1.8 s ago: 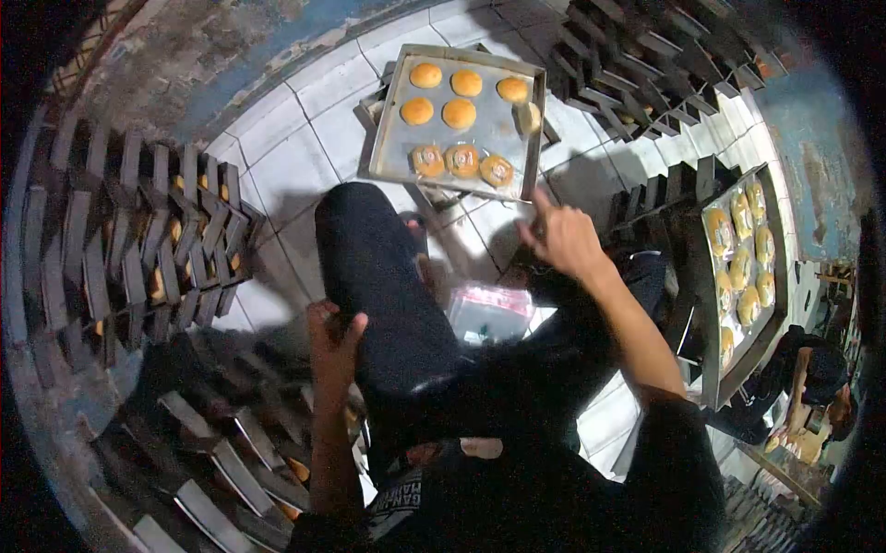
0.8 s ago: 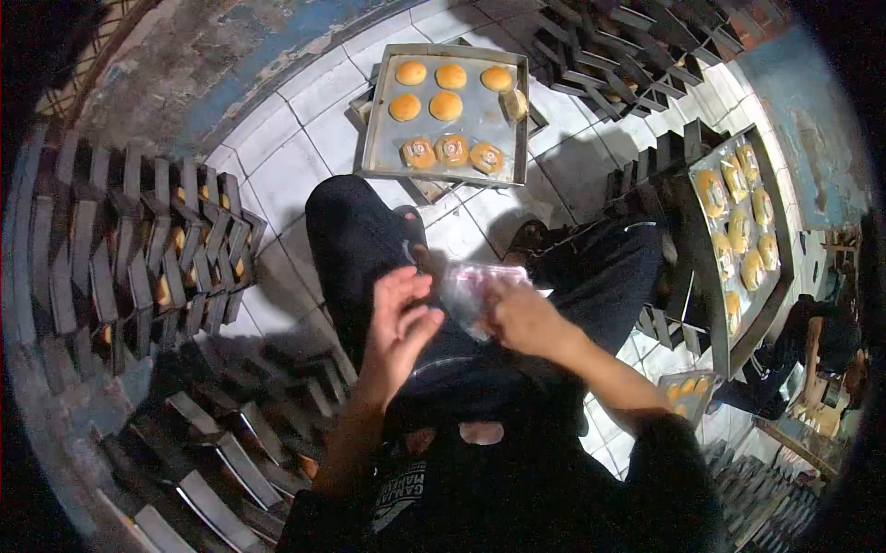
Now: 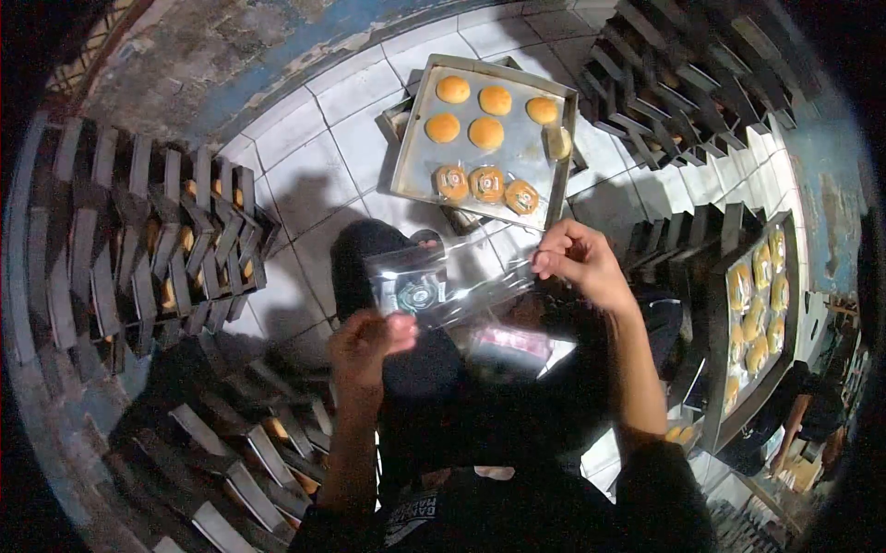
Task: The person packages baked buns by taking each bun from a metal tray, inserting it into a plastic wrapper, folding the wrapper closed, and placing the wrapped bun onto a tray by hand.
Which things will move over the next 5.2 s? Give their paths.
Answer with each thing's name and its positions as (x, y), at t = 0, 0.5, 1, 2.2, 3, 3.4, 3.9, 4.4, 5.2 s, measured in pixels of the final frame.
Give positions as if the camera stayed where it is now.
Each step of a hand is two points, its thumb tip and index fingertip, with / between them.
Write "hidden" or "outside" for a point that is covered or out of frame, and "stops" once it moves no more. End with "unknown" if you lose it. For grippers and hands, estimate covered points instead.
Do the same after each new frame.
round golden bun: (486, 133) (486, 129) (465, 159) (478, 429) (432, 289) (370, 290) (426, 325) (427, 338) (449, 364)
clear printed plastic wrapper: (446, 283) (420, 302) (418, 272) (481, 392) (432, 281) (376, 285) (427, 305) (428, 331) (449, 362)
left hand: (392, 319)/(394, 317) (379, 300)/(370, 308) (376, 280)/(375, 285) (480, 464)/(498, 419) (364, 341)/(423, 282) (290, 351)/(362, 295) (378, 369)/(365, 344) (366, 387)/(357, 390) (392, 368)/(371, 356)
right hand: (538, 260)/(544, 252) (499, 121)/(507, 124) (475, 147)/(476, 135) (523, 497)/(509, 450) (445, 464)/(451, 450) (447, 431)/(447, 419) (449, 367)/(452, 349) (474, 383)/(475, 365) (497, 374)/(463, 372)

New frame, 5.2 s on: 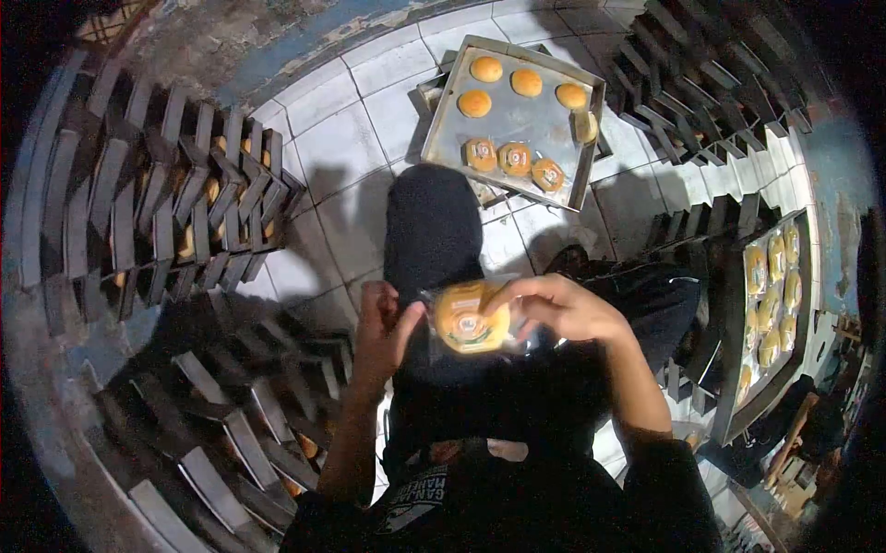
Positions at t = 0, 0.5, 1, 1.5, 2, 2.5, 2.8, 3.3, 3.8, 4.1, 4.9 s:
round golden bun: (471, 318) (517, 115) stops
round golden bun: (475, 104) (475, 104) (475, 104) (475, 104) (475, 104) (475, 104) (469, 100) (538, 138) (548, 310) (518, 367) (470, 241)
clear printed plastic wrapper: (471, 318) (517, 115) stops
clear printed plastic wrapper: hidden hidden (521, 319) (526, 308) (495, 258) (471, 228) (493, 231) (461, 221) (510, 334) (512, 352) (466, 238)
left hand: (416, 308)/(396, 294) (409, 296)/(386, 284) (411, 301)/(389, 287) (497, 343)/(472, 286) (438, 276)/(438, 277) (409, 246)/(400, 249) (420, 252)/(415, 249) (415, 232)/(408, 231) (484, 355)/(485, 300) (509, 405)/(532, 350) (411, 246)/(461, 199)
right hand: (527, 311)/(493, 306) (548, 154)/(558, 147) (569, 331)/(576, 321) (566, 344)/(564, 336) (589, 238)/(622, 240) (489, 123)/(494, 114) (465, 100)/(483, 92) (556, 112)/(525, 104) (572, 347)/(570, 256) (566, 422)/(543, 361) (483, 398)/(479, 368)

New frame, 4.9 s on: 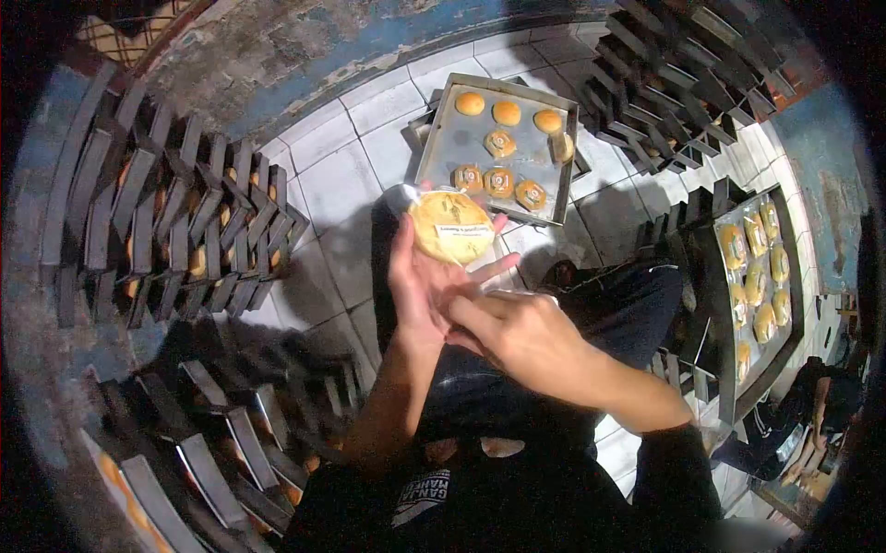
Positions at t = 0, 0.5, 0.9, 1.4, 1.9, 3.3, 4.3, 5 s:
round golden bun: (451, 228) (398, 233) (441, 273) (449, 285) (448, 300) (461, 145) stops
clear printed plastic wrapper: (451, 235) (403, 239) (443, 268) (453, 286) (450, 303) (461, 145) stops
clear printed plastic wrapper: hidden hidden hidden hidden hidden hidden (517, 264) (478, 216)
left hand: (400, 216)/(439, 186) (335, 238)/(389, 200) (397, 276)/(387, 249) (398, 271)/(383, 268) (402, 316)/(395, 328) (396, 299)/(376, 291) (489, 294)/(501, 284) (425, 232)/(412, 238)
right hand: (466, 344)/(459, 312) (451, 290)/(441, 263) (458, 248)/(459, 236) (468, 246)/(466, 236) (485, 293)/(489, 288) (544, 225)/(544, 206) (561, 267)/(568, 272) (551, 145)/(564, 136)

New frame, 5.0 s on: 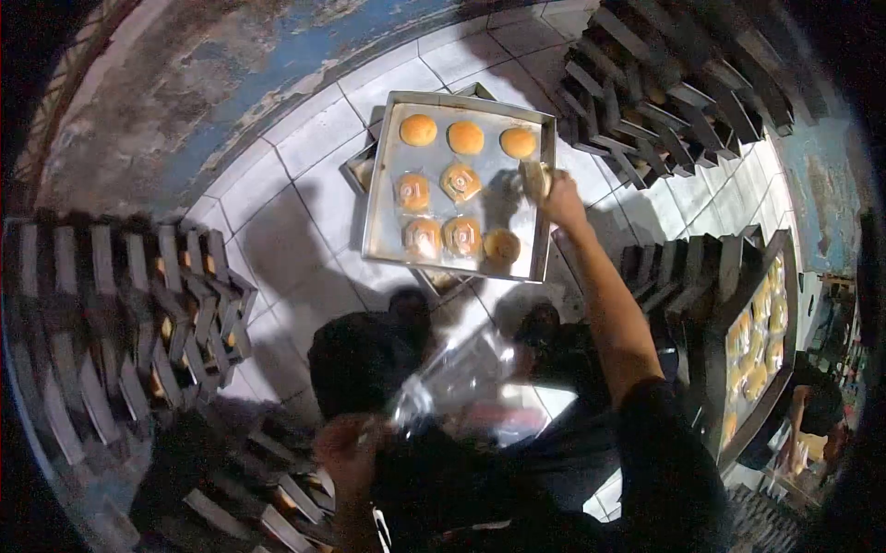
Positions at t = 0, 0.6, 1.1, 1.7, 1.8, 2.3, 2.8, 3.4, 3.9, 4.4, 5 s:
round golden bun: (518, 142) (514, 142) (513, 289) (485, 455) (501, 462) (481, 527) (412, 406) (346, 401) (415, 424) (438, 451) (426, 424)
bun in clear wrapper: (534, 181) (505, 188) stops
clear printed plastic wrapper: (446, 380) (445, 413) (410, 358) (420, 387) (451, 416) (483, 470) (414, 374) (358, 368) (413, 388) (434, 426) (423, 416)
left hand: (385, 424)/(371, 421) (369, 431)/(354, 423) (368, 407)/(361, 405) (409, 489)/(396, 457) (435, 521)/(419, 468) outside/(496, 522) (354, 495)/(399, 448) (286, 498)/(332, 451) (374, 503)/(356, 476) (361, 508)/(358, 505) (387, 491)/(381, 488)
right hand: (529, 197)/(544, 181) (515, 140)/(532, 138) (541, 265)/(499, 240) (515, 538)/(524, 466) (519, 544)/(525, 488) outside outside outside (431, 512)/(430, 497) (462, 505)/(462, 493) (458, 483)/(448, 460)

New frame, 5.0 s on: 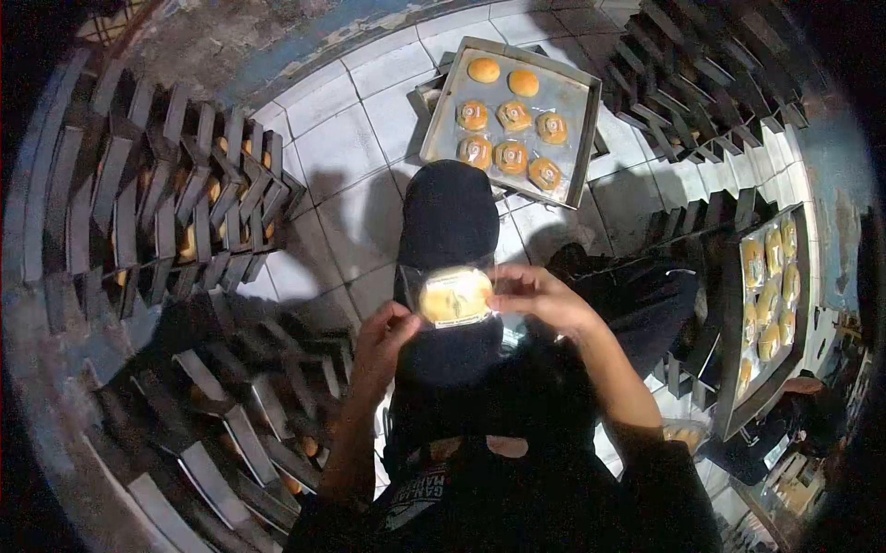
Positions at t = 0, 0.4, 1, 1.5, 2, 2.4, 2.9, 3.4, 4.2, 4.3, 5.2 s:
round golden bun: (455, 296) (518, 224) (577, 104) stops
round golden bun: (523, 83) (523, 83) (523, 83) (523, 83) (523, 83) (523, 83) (521, 78) (494, 69) (608, 249) (616, 252) (524, 330)
clear printed plastic wrapper: (453, 294) (518, 224) (577, 104) stops
clear printed plastic wrapper: hidden hidden hidden (514, 320) (526, 283) (462, 208) (469, 245) (452, 200) (489, 263) (486, 261) (518, 346)
left hand: (413, 317)/(407, 317) (404, 287)/(390, 283) (394, 287)/(378, 277) (450, 303)/(435, 288) (494, 305)/(504, 304) (421, 241)/(416, 235) (415, 252)/(403, 250) (411, 226)/(403, 228) (466, 296)/(465, 290) (461, 298)/(457, 294) (500, 379)/(523, 321)
right hand: (491, 308)/(484, 287) (560, 218)/(554, 207) (580, 183)/(592, 160) (532, 344)/(536, 341) (607, 287)/(632, 297) (568, 224)/(566, 212) (527, 79)/(540, 89) (515, 66)/(511, 60) (591, 272)/(611, 200) (601, 274)/(619, 204) (564, 378)/(558, 304)

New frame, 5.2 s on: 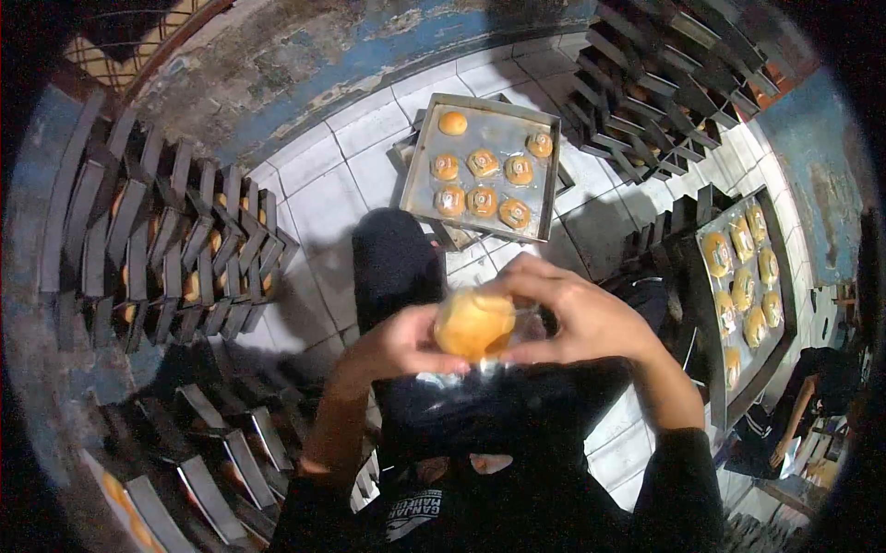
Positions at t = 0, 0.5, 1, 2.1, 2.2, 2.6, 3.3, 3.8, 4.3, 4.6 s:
round golden bun: (473, 324) (471, 357) (455, 262) (391, 273) (402, 276) (434, 332) (427, 311) (495, 133) (499, 139) (499, 139)
clear printed plastic wrapper: (471, 339) (477, 356) (455, 270) (392, 277) (403, 272) (430, 323) (426, 312) (495, 133) (499, 139) (499, 139)
left hand: (462, 373)/(480, 325) (478, 390)/(496, 329) (408, 250)/(464, 239) (361, 291)/(359, 262) (371, 294)/(357, 269) (370, 296)/(366, 295) (395, 334)/(391, 334) (384, 308)/(364, 298) (381, 311)/(363, 303) (391, 313)/(373, 301)
right hand: (509, 357)/(494, 294) (520, 394)/(504, 347) (481, 337)/(468, 315) (427, 280)/(426, 264) (436, 271)/(436, 259) (459, 269)/(460, 263) (460, 315)/(456, 302) (503, 147)/(515, 135) (530, 229)/(527, 208) (519, 356)/(529, 348)

